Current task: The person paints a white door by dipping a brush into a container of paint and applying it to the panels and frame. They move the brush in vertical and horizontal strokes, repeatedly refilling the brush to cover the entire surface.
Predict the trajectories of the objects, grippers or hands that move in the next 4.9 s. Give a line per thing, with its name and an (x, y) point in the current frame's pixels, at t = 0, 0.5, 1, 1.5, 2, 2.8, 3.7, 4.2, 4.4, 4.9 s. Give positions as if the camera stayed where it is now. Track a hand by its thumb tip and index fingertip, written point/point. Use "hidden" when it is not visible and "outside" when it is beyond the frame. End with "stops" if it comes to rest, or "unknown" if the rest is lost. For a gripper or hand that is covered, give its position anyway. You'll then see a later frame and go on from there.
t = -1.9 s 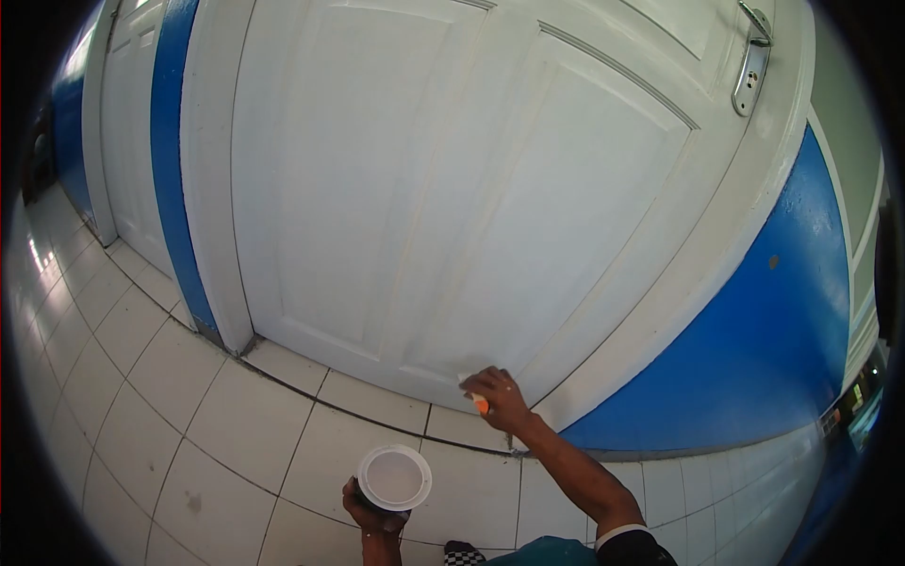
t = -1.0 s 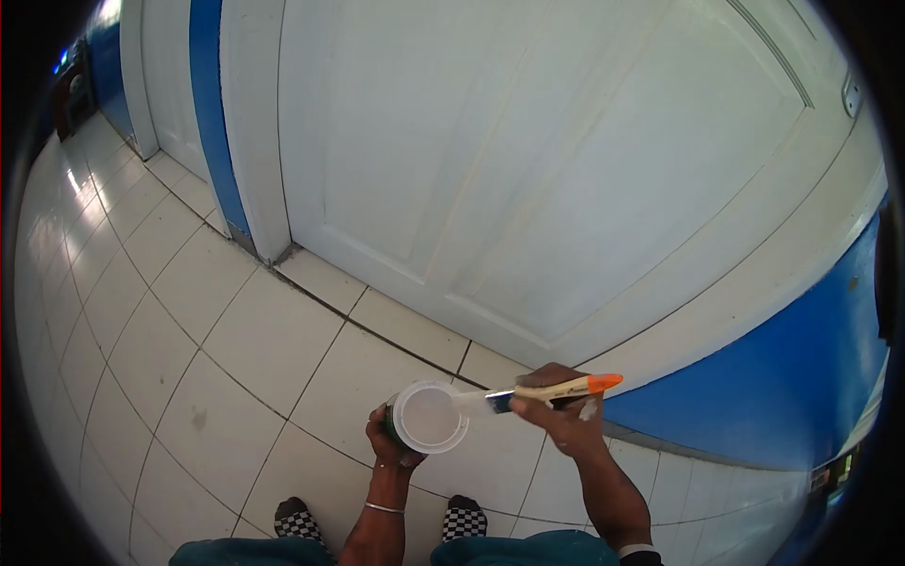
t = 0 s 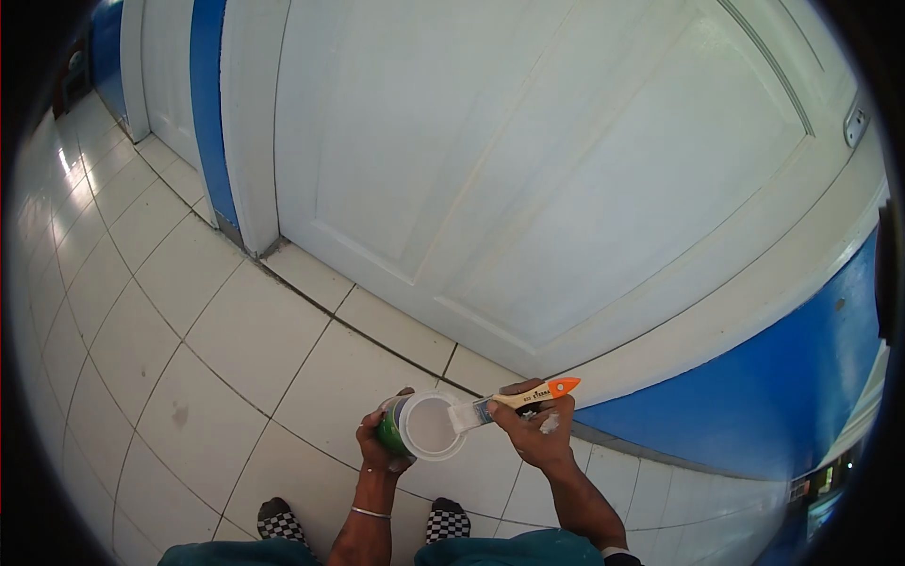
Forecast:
green paint can with white rim: (426, 426) (409, 425) (397, 428) stops
paintbrush with orange-tipped wooden handle: (515, 402) (534, 341) (538, 344) (504, 374) (562, 345) (578, 353) (599, 309) (514, 353) (568, 320) (492, 348)
left hand: (376, 410)/(412, 392) (356, 409)/(396, 393) (347, 410)/(389, 395) stops
right hand: (490, 405)/(501, 397) (520, 340)/(527, 329) (536, 339)/(531, 330) (506, 383)/(495, 365) (554, 353)/(550, 336) (568, 352)/(567, 339) (590, 303)/(587, 294) (513, 357)/(504, 339) (563, 307)/(559, 299) (493, 358)/(481, 344)

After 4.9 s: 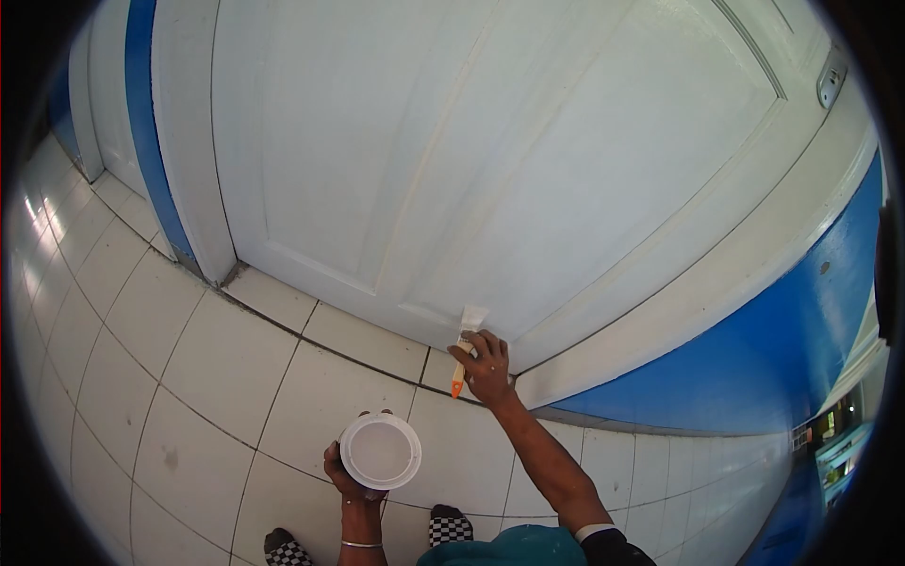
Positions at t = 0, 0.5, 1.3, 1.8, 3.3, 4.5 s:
paintbrush with orange-tipped wooden handle: (464, 351) (538, 303) (523, 306) (450, 349) (517, 299) (533, 337)
right hand: (466, 361)/(451, 348) (529, 292)/(523, 284) (516, 294)/(509, 286) (453, 359)/(436, 345) (515, 310)/(503, 293) (531, 346)/(522, 332)

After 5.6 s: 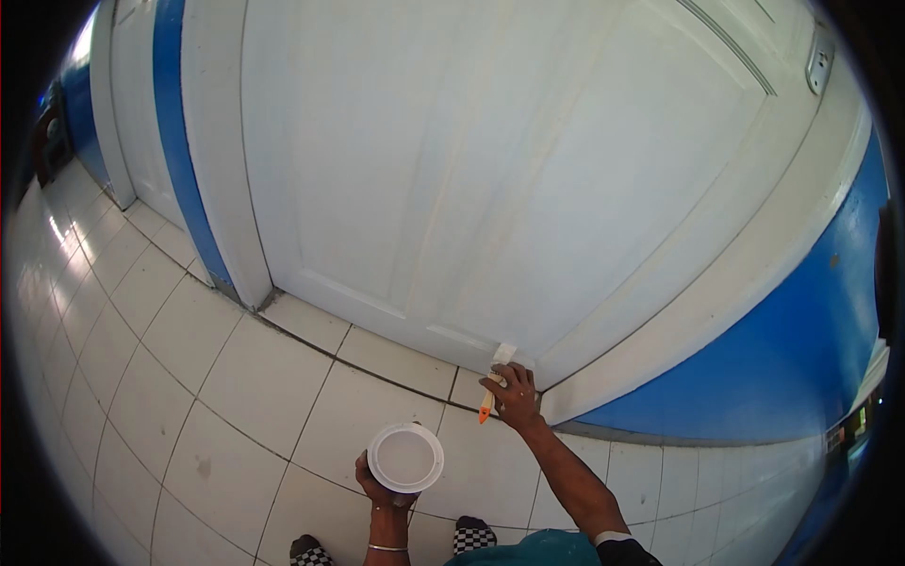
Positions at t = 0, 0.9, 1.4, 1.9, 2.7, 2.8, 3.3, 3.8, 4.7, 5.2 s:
green paint can with white rim: (404, 458) (374, 425) (375, 428) (381, 429) (388, 422) (386, 421) (361, 425) (328, 437) (315, 430) (302, 425)
paintbrush with orange-tipped wooden handle: (495, 382) (442, 382) (391, 411) (407, 408) (536, 315) (600, 246) (593, 261) (462, 337) (470, 275) (419, 191)
left hand: (359, 451)/(398, 430) (313, 425)/(351, 397) (315, 426)/(353, 397) (320, 426)/(362, 397) (329, 423)/(364, 398) (329, 421)/(362, 398) (303, 427)/(336, 399) (277, 440)/(306, 407) (264, 429)/(292, 394) (252, 428)/(279, 395)
right hand: (497, 391)/(483, 381) (415, 393)/(423, 372) (369, 425)/(374, 407) (383, 417)/(391, 403) (525, 304)/(528, 298) (600, 235)/(601, 226) (595, 257)/(602, 243) (452, 339)/(451, 330) (449, 274)/(458, 258) (417, 191)/(390, 170)

